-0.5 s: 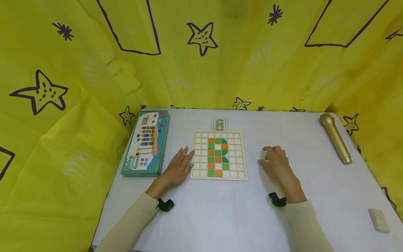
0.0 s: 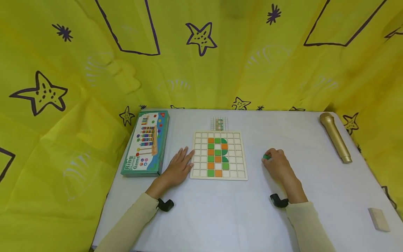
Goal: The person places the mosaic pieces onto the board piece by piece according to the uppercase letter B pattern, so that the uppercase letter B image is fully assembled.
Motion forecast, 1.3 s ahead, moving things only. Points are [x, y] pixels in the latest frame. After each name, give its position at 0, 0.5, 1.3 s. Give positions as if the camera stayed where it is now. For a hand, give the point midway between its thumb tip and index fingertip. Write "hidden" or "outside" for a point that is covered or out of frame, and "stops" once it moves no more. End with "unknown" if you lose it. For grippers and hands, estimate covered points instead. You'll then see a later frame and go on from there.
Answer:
green mosaic piece: [267, 157] [245, 167] [226, 173]
right hand: [267, 158] [246, 168] [228, 176]

